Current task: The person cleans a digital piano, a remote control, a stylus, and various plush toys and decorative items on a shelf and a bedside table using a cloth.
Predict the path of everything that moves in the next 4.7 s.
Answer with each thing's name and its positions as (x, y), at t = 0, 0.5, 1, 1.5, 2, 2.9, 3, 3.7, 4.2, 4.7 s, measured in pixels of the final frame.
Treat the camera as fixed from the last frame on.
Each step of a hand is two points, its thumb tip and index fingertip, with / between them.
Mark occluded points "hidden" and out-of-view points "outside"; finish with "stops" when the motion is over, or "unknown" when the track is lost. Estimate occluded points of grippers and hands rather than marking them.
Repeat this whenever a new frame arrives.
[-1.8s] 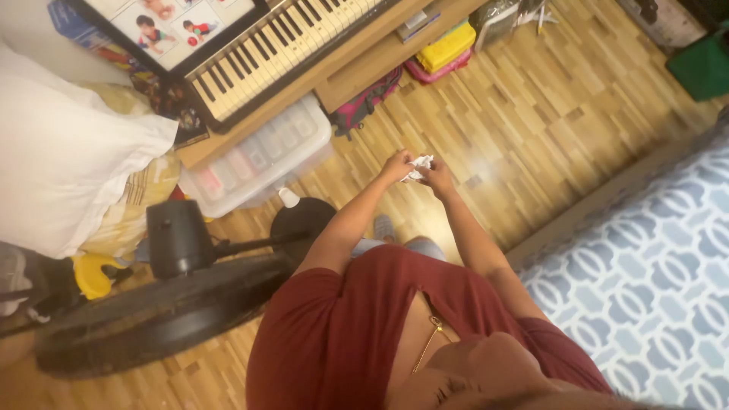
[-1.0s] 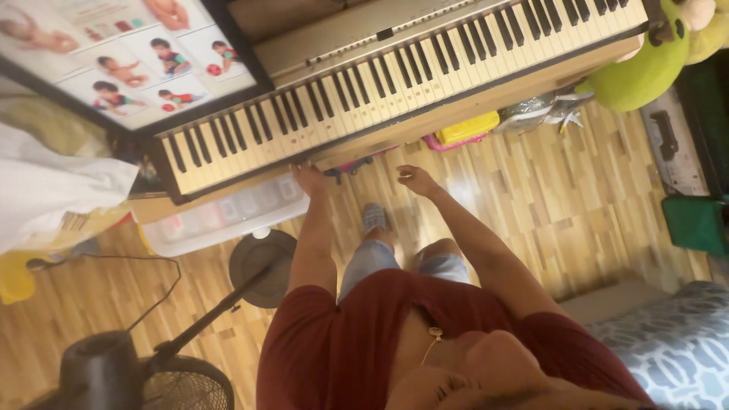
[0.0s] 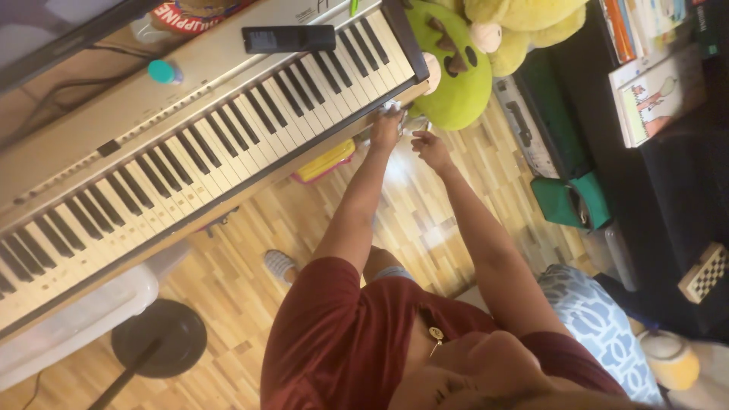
white cleaning cloth: (391, 107) (262, 190) (269, 153) (257, 93) (300, 64) (310, 34) (254, 31) (419, 67) (239, 66) (251, 58)
black remote control: (289, 39) (289, 39) (289, 39) (296, 32) (389, 38) outside outside (461, 8) (407, 2) (386, 29)
lime green stylus: (354, 7) (354, 7) (354, 7) (354, 7) (354, 7) outside outside (445, 2) (393, 1) hidden
left hand: (395, 128)/(400, 112) (253, 196)/(254, 187) (254, 168)/(253, 149) (260, 127)/(255, 105) (299, 91)/(296, 64) (306, 64)/(297, 38) (270, 56)/(253, 39) (407, 69)/(415, 55) (249, 91)/(241, 66) (263, 82)/(254, 62)
right hand: (415, 142)/(413, 134) (343, 145)/(339, 145) (316, 64)/(301, 41) (326, 59)/(304, 23) (389, 57)/(376, 50) (351, 1)/outside outside (428, 39)/(439, 24) (394, 42)/(398, 21) (385, 60)/(395, 19)

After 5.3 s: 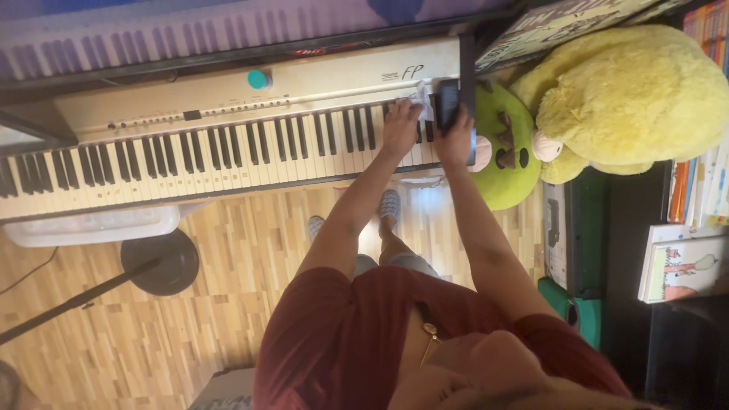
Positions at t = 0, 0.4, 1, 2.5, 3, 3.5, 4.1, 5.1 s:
white cleaning cloth: (420, 100) (429, 90) (446, 171) (189, 107) (373, 80) (228, 102) (167, 64) (107, 185)
small blue bottle with teal cap: (259, 79) (259, 79) (259, 79) (257, 82) (370, 122) (344, 118) (319, 126) (319, 126)
left hand: (410, 121)/(420, 106) (424, 117)/(434, 101) (435, 176)/(443, 171) (206, 128)/(191, 119) (364, 98)/(368, 87) (206, 120)/(200, 100) (178, 82)/(173, 66) (104, 196)/(101, 186)
right hand: (438, 129)/(464, 102) (441, 141)/(463, 109) (451, 138)/(472, 97) (259, 87)/(251, 58) (371, 122)/(371, 105) (346, 124)/(357, 95) (204, 127)/(196, 107) (127, 183)/(112, 165)

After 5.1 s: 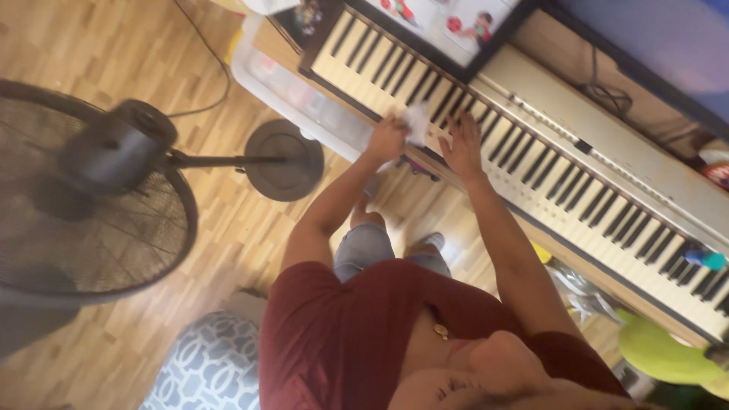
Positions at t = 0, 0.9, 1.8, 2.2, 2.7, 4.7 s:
white cleaning cloth: (415, 122) (315, 32) (448, 172) (557, 299) (531, 276) (677, 321)
left hand: (401, 127)/(409, 118) (311, 56)/(321, 37) (455, 188)/(459, 172) (547, 291)/(563, 291) (527, 268)/(526, 261) (660, 316)/(673, 317)
right hand: (441, 138)/(449, 116) (380, 114)/(392, 87) (513, 268)/(527, 259) (581, 341)/(570, 322) (548, 303)/(552, 290) (642, 364)/(635, 353)

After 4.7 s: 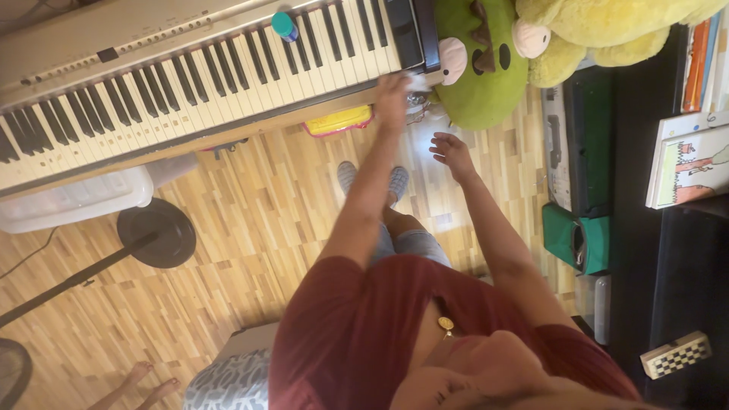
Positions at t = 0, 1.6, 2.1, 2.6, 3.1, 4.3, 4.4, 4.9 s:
white cleaning cloth: (417, 82) (154, 152) outside (12, 195) (196, 181) (327, 242) (336, 239) (410, 257)
left hand: (403, 92)/(409, 82) (145, 160)/(143, 151) outside (19, 198)/(3, 188) (193, 181)/(181, 170) (304, 241)/(307, 236) (310, 240)/(313, 236) (403, 258)/(407, 248)
right hand: (439, 142)/(436, 136) (184, 160)/(164, 152) (125, 184)/(102, 175) (130, 184)/(108, 170) (256, 196)/(256, 175) (345, 255)/(346, 243) (361, 252)/(362, 241) (425, 275)/(421, 263)

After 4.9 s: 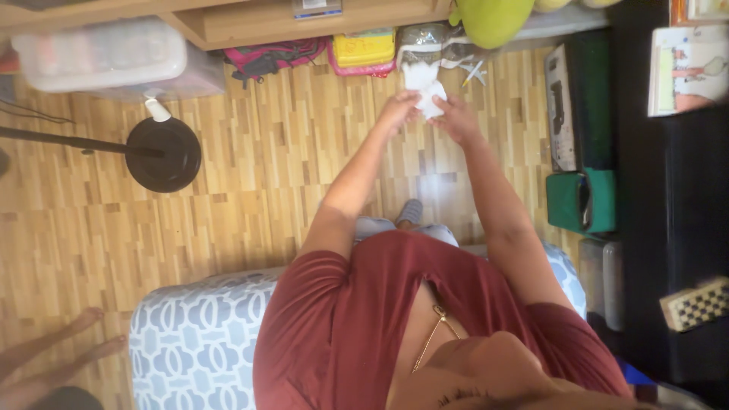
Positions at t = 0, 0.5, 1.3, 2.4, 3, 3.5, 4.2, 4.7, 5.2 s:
white cleaning cloth: (425, 89) (440, 108) (450, 51) outside outside outside (362, 82) (372, 208) (387, 256)
black remote control: hidden hidden hidden outside outside outside (364, 92) (375, 233) (404, 360)
left hand: (417, 95)/(421, 91) (435, 112)/(434, 101) (445, 55)/(441, 46) outside outside outside (356, 118)/(371, 108) (381, 230)/(379, 224) (409, 335)/(405, 335)
right hand: (439, 98)/(435, 94) (450, 106)/(448, 99) (452, 45)/(453, 36) outside outside outside (366, 76)/(358, 72) (367, 216)/(362, 220) (379, 254)/(375, 256)

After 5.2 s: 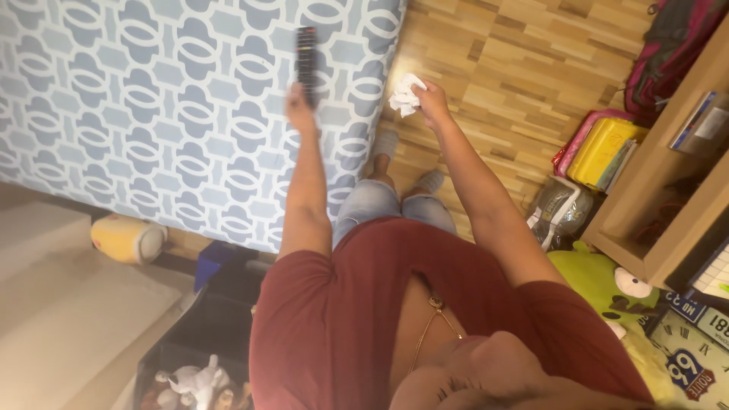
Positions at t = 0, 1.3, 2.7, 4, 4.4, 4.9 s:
white cleaning cloth: (406, 95) (661, 285) (663, 248) (458, 140) (399, 119) (372, 98)
black remote control: (305, 68) hidden hidden (253, 54) stops
lime green stylus: hidden (705, 284) outside (438, 91) (293, 90) (264, 55)
small blue bottle with teal cap: outside outside outside (445, 112) (309, 100) (277, 72)
left hand: (310, 85)/(308, 79) (686, 271)/(703, 273) outside (457, 114)/(439, 97) (322, 98)/(303, 93) (287, 69)/(264, 63)
right hand: (413, 85)/(410, 79) (659, 285)/(671, 295) (677, 254)/(681, 248) (466, 105)/(461, 106) (392, 82)/(389, 84) (369, 62)/(367, 64)

